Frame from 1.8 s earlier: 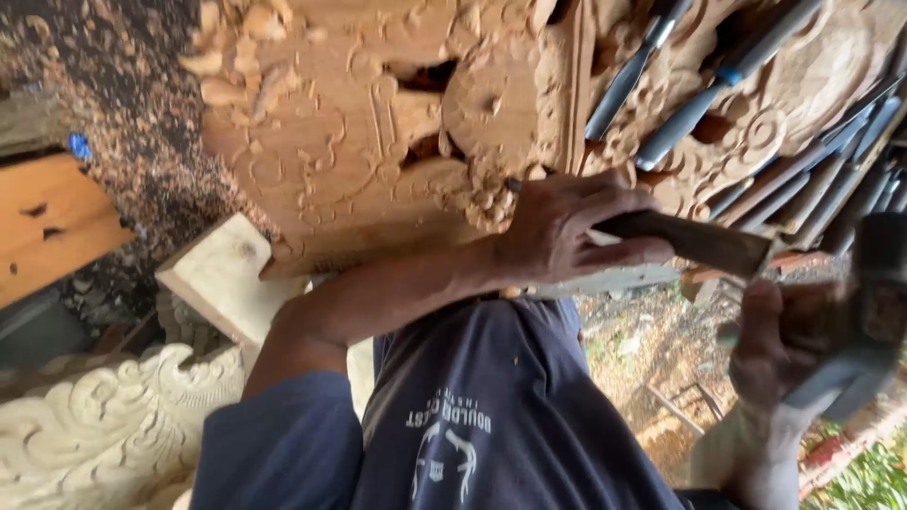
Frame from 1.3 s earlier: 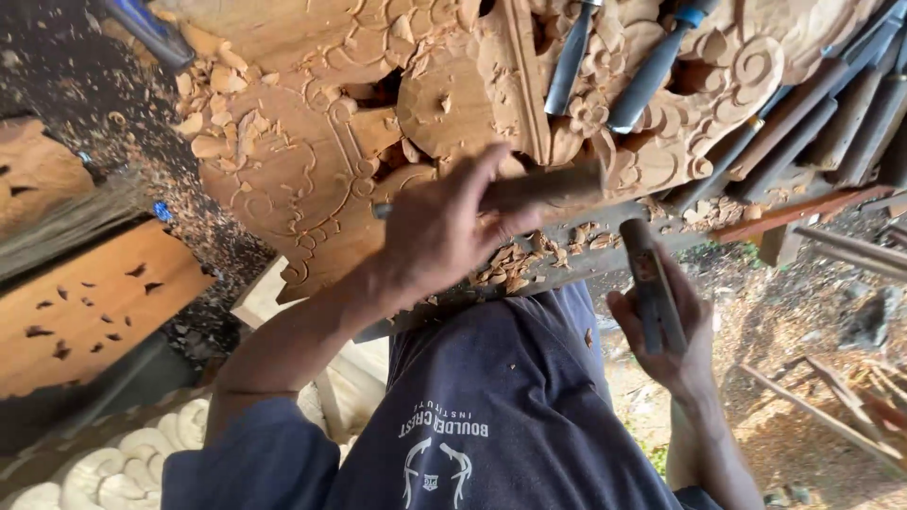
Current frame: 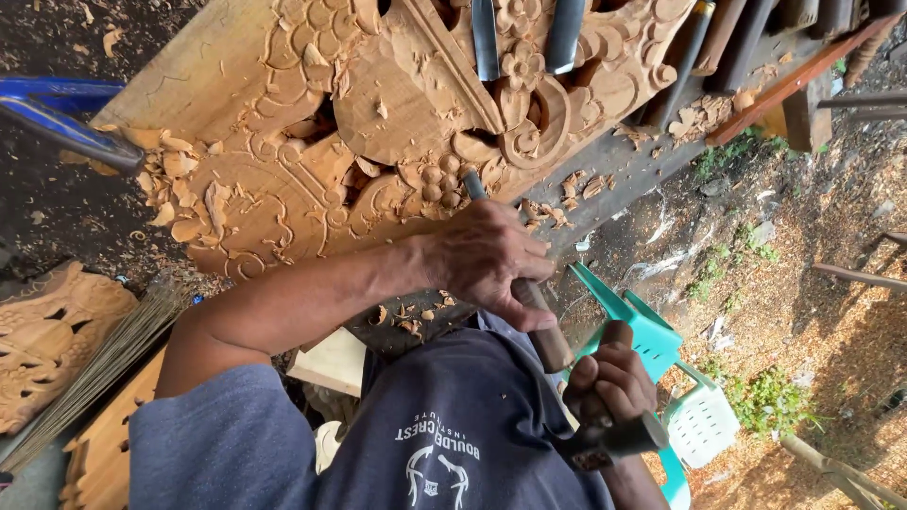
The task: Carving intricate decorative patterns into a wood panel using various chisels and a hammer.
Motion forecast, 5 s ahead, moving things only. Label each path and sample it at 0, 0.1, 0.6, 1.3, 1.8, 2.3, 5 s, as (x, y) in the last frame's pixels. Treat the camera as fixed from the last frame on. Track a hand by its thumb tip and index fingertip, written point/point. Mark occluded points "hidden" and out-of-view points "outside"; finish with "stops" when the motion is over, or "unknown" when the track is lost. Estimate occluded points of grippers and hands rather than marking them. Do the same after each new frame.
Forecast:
claw hammer with dark wooden handle: (601, 414) (590, 376) (597, 378) (621, 438) (584, 384) (597, 372) hidden
narrow gouge with brown wooden handle: (522, 283) (522, 282) (520, 281) (509, 309) (512, 302) (514, 280) (348, 76)
left hand: (537, 335)/(500, 286) (540, 329)/(501, 282) (545, 321)/(519, 283) (531, 357)/(492, 306) (532, 326)/(508, 296) (518, 237)/(489, 256) (386, 131)/(368, 102)
right hand: (580, 353)/(594, 379) (579, 344)/(586, 351) (580, 352)/(584, 354) (591, 385)/(606, 418) (555, 345)/(558, 361) (570, 316)/(575, 339) unknown

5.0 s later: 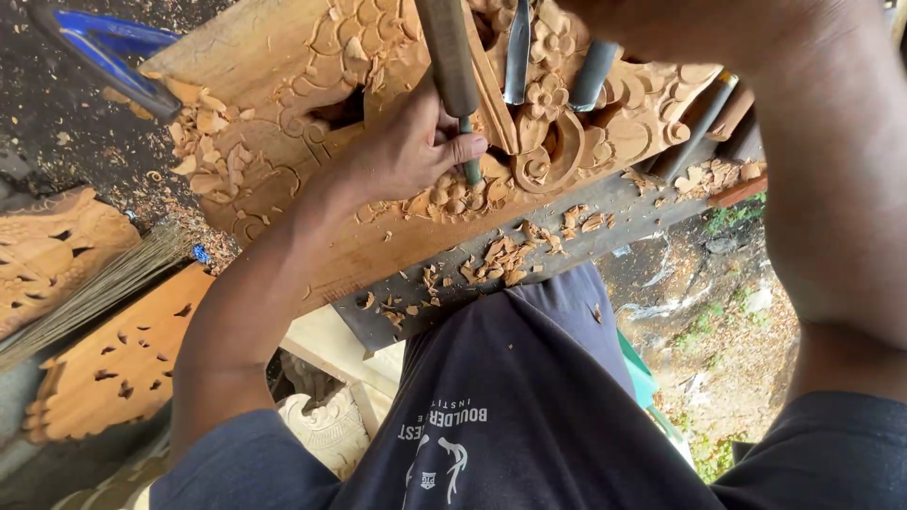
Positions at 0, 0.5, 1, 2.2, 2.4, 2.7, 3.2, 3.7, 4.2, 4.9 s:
claw hammer with dark wooden handle: hidden hidden (560, 35) (183, 68) (277, 159) (527, 124) (699, 234) (826, 289) (732, 304) (758, 370)
narrow gouge with brown wooden handle: (455, 78) (478, 85) (471, 175) (370, 160) (386, 182) (413, 219) (571, 235) (571, 222) (555, 238) (558, 276)
left hand: (479, 141)/(466, 107) (500, 155)/(485, 110) (489, 230)/(469, 221) (444, 182)/(427, 173) (450, 185)/(429, 176) (473, 243)/(463, 228) (571, 247)/(569, 205) (594, 256)/(583, 206) (580, 276)/(573, 224) (577, 322)/(573, 273)

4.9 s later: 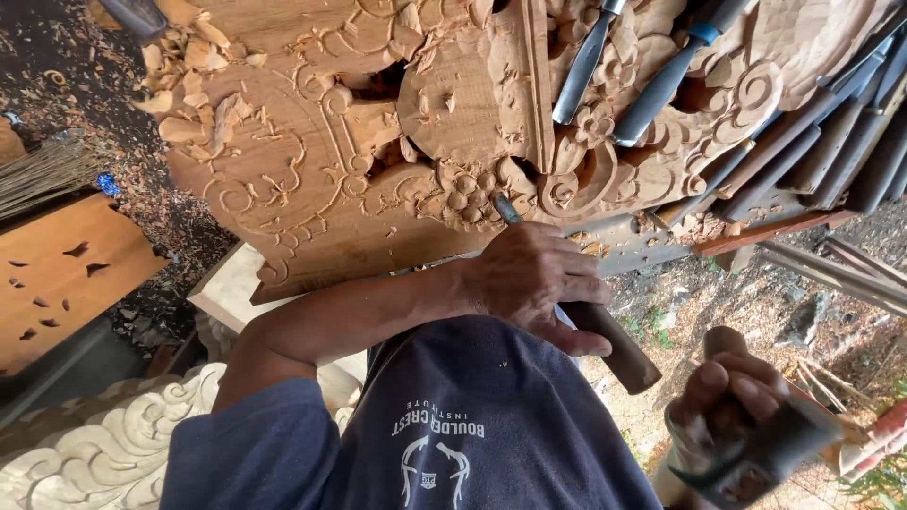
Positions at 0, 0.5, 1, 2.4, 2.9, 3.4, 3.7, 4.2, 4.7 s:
claw hammer with dark wooden handle: (744, 425) (680, 384) (680, 385) (542, 437) (552, 432) (664, 437) (717, 477) (735, 431) (673, 384)
narrow gouge with brown wooden handle: (581, 306) (577, 300) (521, 251) (544, 333) (535, 329) (613, 298) (602, 293) (605, 277) (599, 274)
left hand: (597, 357)/(594, 304) (591, 359)/(580, 303) (523, 274)/(524, 237) (550, 386)/(523, 325) (552, 382)/(534, 320) (625, 340)/(627, 293) (618, 333)/(622, 279) (622, 316)/(620, 271) (616, 296)/(618, 251)
right hand: (714, 380)/(729, 396) (648, 335)/(661, 347) (613, 362)/(628, 356) (547, 399)/(547, 428) (555, 386)/(564, 404) (625, 399)/(663, 402) (676, 423)/(695, 429) (664, 365)/(754, 362) (626, 350)/(718, 328)

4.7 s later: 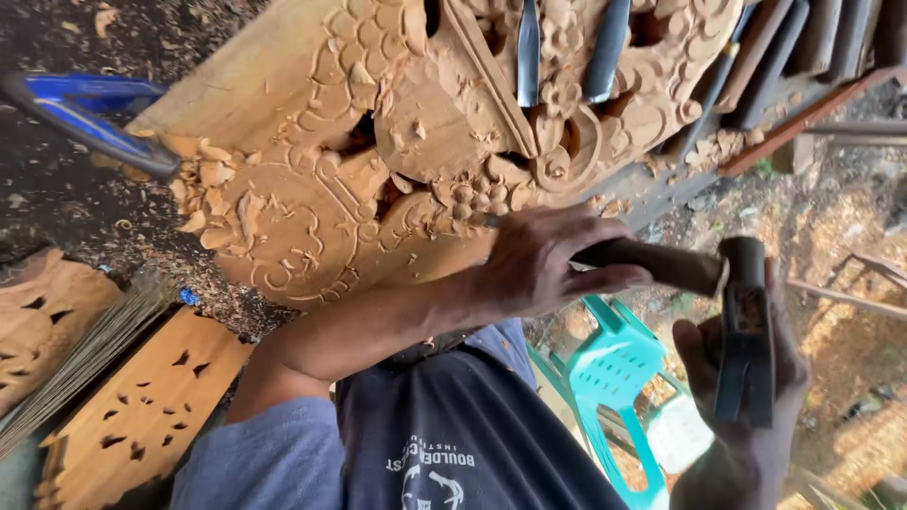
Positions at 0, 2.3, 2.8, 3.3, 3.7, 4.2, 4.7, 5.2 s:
claw hammer with dark wooden handle: (744, 333) (794, 113) (699, 122) (601, 131) (521, 138) (81, 273) (263, 188) (256, 233)
narrow gouge with brown wooden handle: (616, 254) (520, 138) (488, 110) (471, 128) (350, 207) (353, 234) (356, 257) (358, 277)
left hand: (640, 271)/(629, 225) (535, 237)/(516, 223) (537, 158)/(521, 147) (519, 172)/(509, 150) (451, 233)/(445, 237) (388, 212)/(370, 204) (412, 226)/(397, 212) (425, 264)/(411, 261)
right hand: (683, 312)/(775, 260) (789, 109)/(808, 109) unknown

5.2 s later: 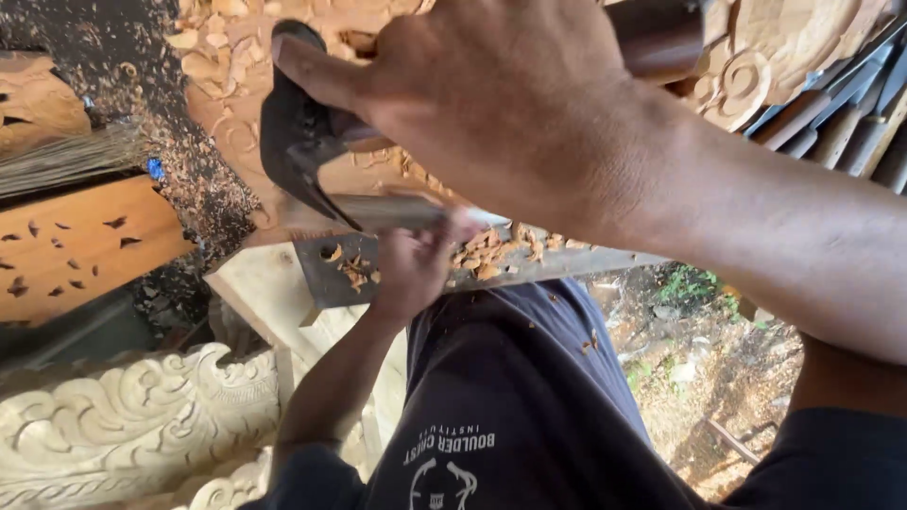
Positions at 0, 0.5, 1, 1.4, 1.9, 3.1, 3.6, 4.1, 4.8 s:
claw hammer with dark wooden handle: (404, 106) (225, 143) (280, 141) (302, 117) (623, 303) (634, 290) (737, 308) (673, 303) (639, 241)
narrow gouge with brown wooden handle: (404, 213) (394, 195) (386, 179) (357, 168) (227, 142) (616, 173) (639, 213) (607, 96) outside
left hand: (473, 231)/(458, 223) (419, 212)/(404, 204) (414, 204)/(406, 199) (427, 170)/(423, 169) (312, 137)/(275, 119) (630, 190)/(621, 159) (671, 256)/(647, 208) (599, 136)/(596, 72) outside
right hand: (401, 118)/(312, 73) (183, 167)/(92, 136) (272, 170)/(263, 174) (373, 101)/(384, 85) (622, 304)/(615, 302) (606, 306)/(616, 280) (681, 289)/(694, 282) (651, 307)/(663, 291) (714, 206)/(735, 191)

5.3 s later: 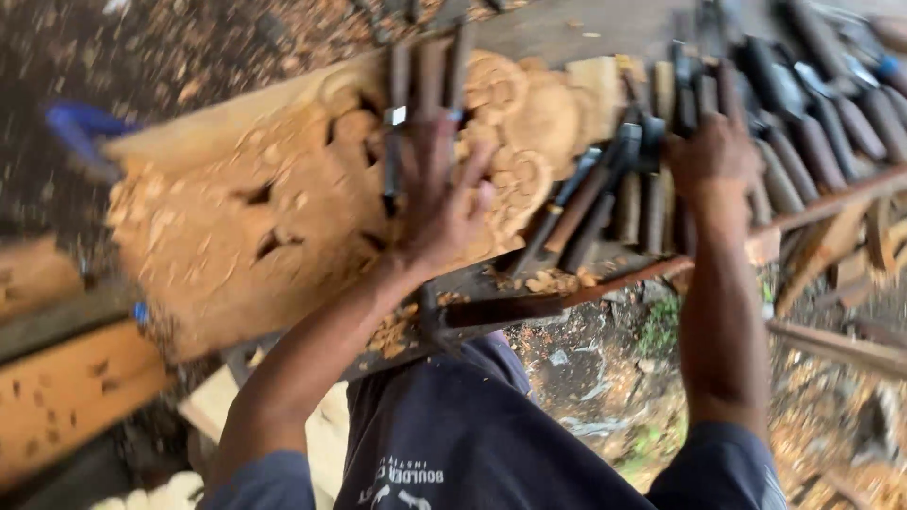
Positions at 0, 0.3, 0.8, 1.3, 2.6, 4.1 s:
claw hammer with dark wooden handle: (482, 312) (482, 312) (574, 336) (731, 327) (759, 227) (630, 408)
short chisel with dark handle: (711, 135) (638, 176) (452, 294) (435, 275) (410, 278) (462, 333)
left hand: (487, 176)/(478, 131) (510, 273)/(504, 251) (460, 313)/(445, 275) (463, 298)/(436, 262) (439, 288)/(414, 264) (480, 371)/(475, 331)
right hand: (666, 135)/(702, 122) (634, 200)/(634, 200) (469, 360)/(474, 320) (538, 349)/(546, 327) (499, 284)/(500, 275) (522, 377)/(531, 384)

